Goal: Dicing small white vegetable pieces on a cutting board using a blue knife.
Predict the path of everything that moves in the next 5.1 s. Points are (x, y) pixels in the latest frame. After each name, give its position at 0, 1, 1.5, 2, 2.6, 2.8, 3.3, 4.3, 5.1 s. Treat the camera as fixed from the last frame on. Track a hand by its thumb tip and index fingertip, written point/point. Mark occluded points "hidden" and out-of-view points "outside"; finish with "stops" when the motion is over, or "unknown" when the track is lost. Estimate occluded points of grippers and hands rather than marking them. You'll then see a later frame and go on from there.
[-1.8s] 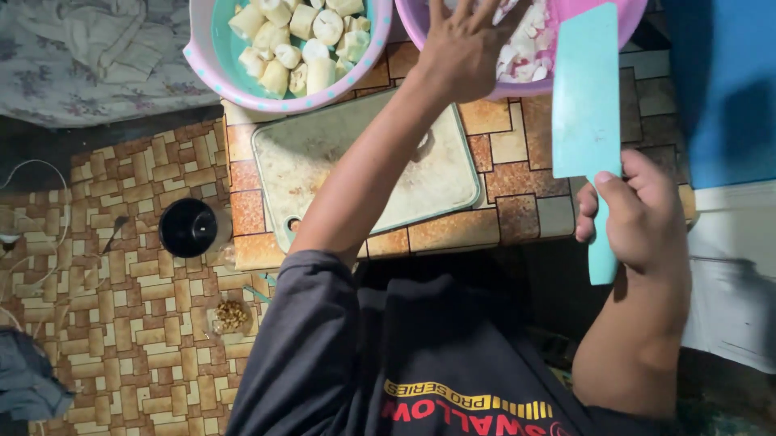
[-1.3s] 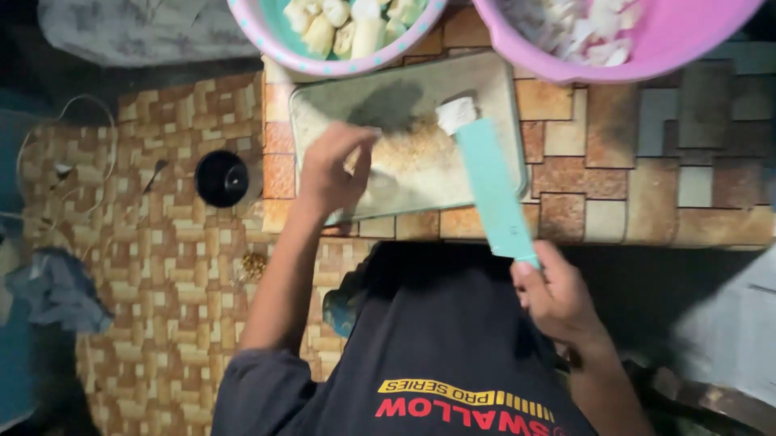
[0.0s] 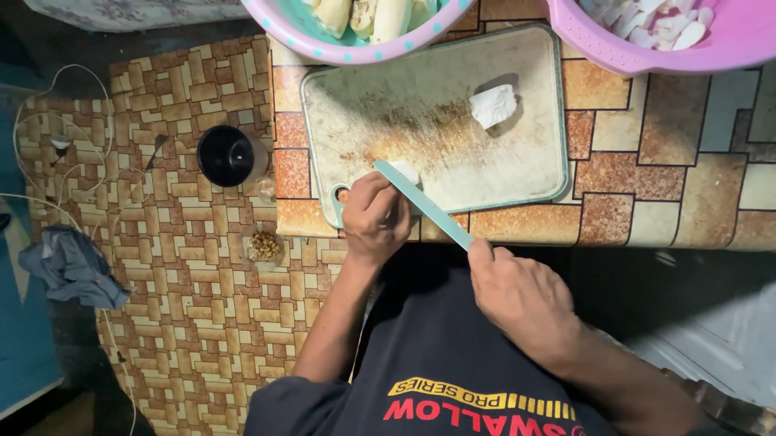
light blue knife: (439, 218) (405, 185) (401, 182) (401, 177) (456, 184) (434, 207) (423, 207) (418, 196) (403, 185)
left hand: (401, 189)/(403, 192) (397, 189)/(395, 207) (396, 193)/(396, 209) (402, 191)/(403, 201) (407, 190)/(408, 188) (407, 188)/(405, 193) (405, 189)/(398, 208) stops
right hand: (481, 266)/(485, 266) (451, 225)/(452, 218) (450, 219)/(448, 214) (454, 214)/(450, 210) (494, 224)/(505, 230) (479, 250)/(487, 255) (472, 248)/(473, 246) (463, 237)/(472, 246) (455, 222)/(454, 224)

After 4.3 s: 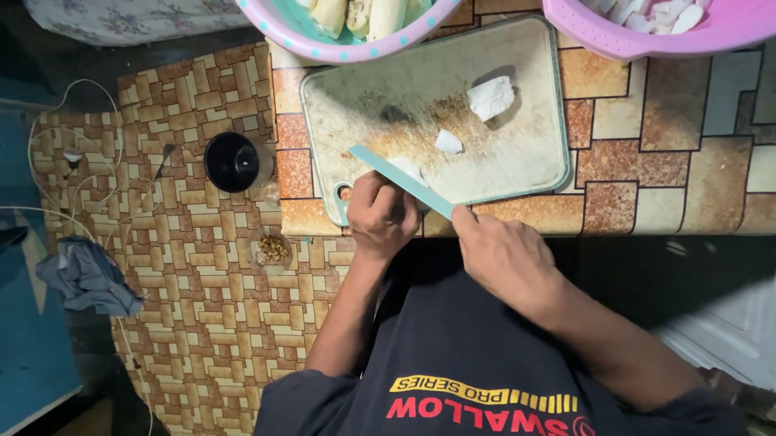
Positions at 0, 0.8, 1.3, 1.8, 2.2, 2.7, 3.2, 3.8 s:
light blue knife: (418, 190) (403, 180) (387, 169) (374, 156) (455, 145) (467, 205) (479, 184) (452, 205)
white vegetable chunk: (404, 171) (403, 166) (405, 166) (394, 206) (405, 179) (402, 177) stops
thin white vegetable slice: hidden hidden hidden (416, 158) (423, 159) (423, 159) (433, 139) (437, 135)
left hand: (403, 185)/(398, 197) (401, 180)/(395, 201) (398, 187)/(396, 205) (399, 192)/(401, 203) (405, 190)/(403, 187) (405, 187)/(402, 188) (401, 184)/(406, 179) (404, 185)/(403, 182)
right hand: (465, 229)/(473, 238) (456, 214)/(455, 216) (439, 201)/(440, 202) (423, 191)/(425, 186) (491, 193)/(503, 191) (500, 247)/(502, 240) (509, 233)/(520, 237) (496, 248)/(504, 253)

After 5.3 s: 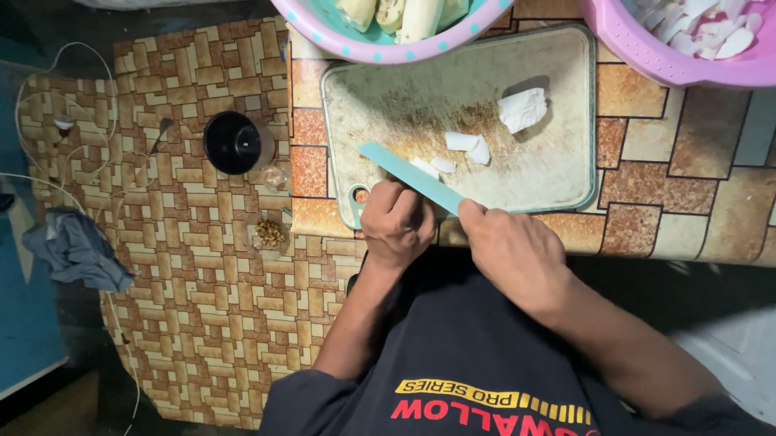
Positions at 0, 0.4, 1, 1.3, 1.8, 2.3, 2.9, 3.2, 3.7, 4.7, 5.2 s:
light blue knife: (429, 187) (414, 178) (449, 158) (448, 198) (451, 213) (451, 212) (445, 201) (425, 189) (409, 178) (414, 181) (390, 174)
white vegetable chunk: (421, 171) (421, 173) (428, 194) (420, 193) (426, 186) (424, 181) (421, 177) (422, 174) (421, 175) (427, 181) (427, 186)
right hand: (484, 224)/(481, 224) (469, 209)/(465, 211) (487, 191)/(495, 192) (491, 236)/(503, 240) (492, 248)/(507, 256) (499, 248)/(512, 255) (496, 236)/(503, 244) (482, 222)/(482, 229) (466, 206)/(467, 214) (473, 208)/(467, 211) (446, 188)/(440, 191)

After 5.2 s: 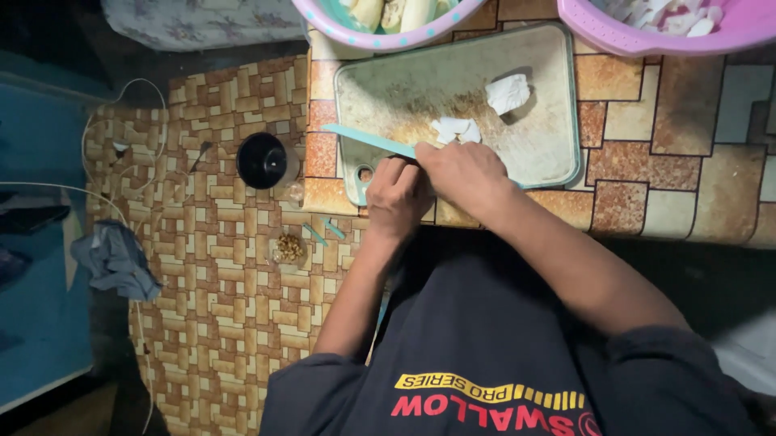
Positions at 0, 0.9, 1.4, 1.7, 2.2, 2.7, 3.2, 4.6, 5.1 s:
light blue knife: (390, 145) (488, 153) (448, 177) (443, 175) (437, 156) (447, 169) (436, 169) (441, 171) (430, 162)
white vegetable chunk: (420, 148) (419, 154) (416, 152) (415, 147) (408, 132) (417, 148) (418, 139) stops
left hand: (412, 172)/(414, 184) (416, 164)/(422, 164) (413, 166)/(415, 174) (417, 165)/(415, 175) (414, 153)/(416, 156) (414, 162)/(416, 169) (421, 154)/(414, 171) (418, 160)/(418, 171) (415, 154)/(411, 174)
right hand: (440, 158)/(435, 163) (527, 191)/(536, 192) (495, 208)/(503, 214) (495, 205)/(496, 207) (470, 167)/(488, 179) (488, 193)/(499, 201) (482, 194)/(487, 206) (490, 204)/(491, 208) (477, 188)/(477, 193)

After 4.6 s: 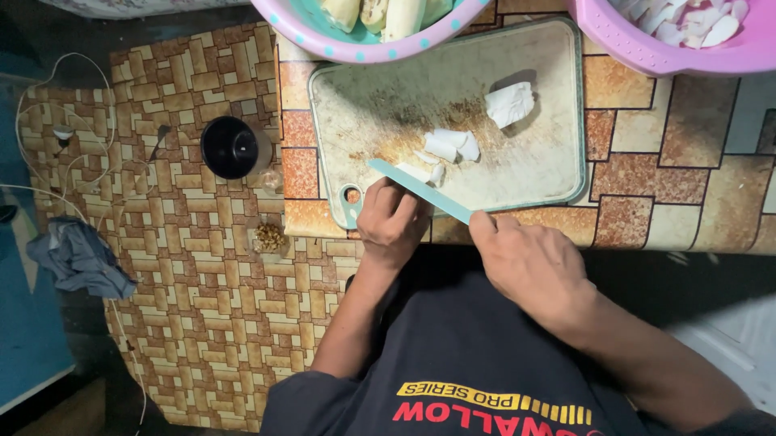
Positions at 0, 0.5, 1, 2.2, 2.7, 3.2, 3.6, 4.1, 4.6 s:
light blue knife: (438, 200) (425, 189) (411, 181) (450, 193) (434, 203) (423, 183) (441, 195) (441, 204) (427, 192)
right hand: (494, 237)/(495, 240) (479, 219)/(479, 223) (464, 208)/(465, 214) (486, 216)/(490, 218) (491, 237)/(489, 239) (476, 215)/(473, 219) (497, 223)/(499, 230) (498, 244)/(495, 250) (481, 229)/(480, 233)

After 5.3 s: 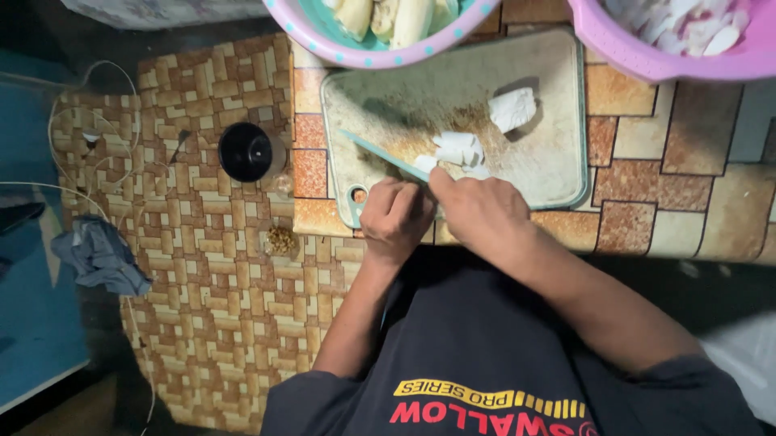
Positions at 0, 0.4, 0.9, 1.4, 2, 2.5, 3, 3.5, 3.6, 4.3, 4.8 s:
light blue knife: (403, 163) (447, 186) (433, 200) (425, 194) (414, 183) (403, 175) (442, 160) (433, 201) (431, 200) (420, 182) (413, 179)
left hand: (415, 188)/(417, 193) (419, 194)/(420, 194) (419, 191)/(413, 211) (418, 188)/(408, 209) (410, 191)/(410, 208) (408, 195)/(408, 212) (417, 197)/(419, 198) (417, 194)/(415, 203) (417, 193)/(412, 207) (418, 192)/(414, 197) (416, 194)/(411, 200)
right hand: (457, 194)/(450, 196) (486, 218)/(484, 210) (483, 242)/(478, 237) (473, 233)/(473, 233) (460, 219)/(460, 219) (449, 213)/(448, 210) (473, 192)/(480, 191) (483, 241)/(481, 242) (481, 241)/(478, 243) (468, 221)/(468, 225) (457, 218)/(457, 220)

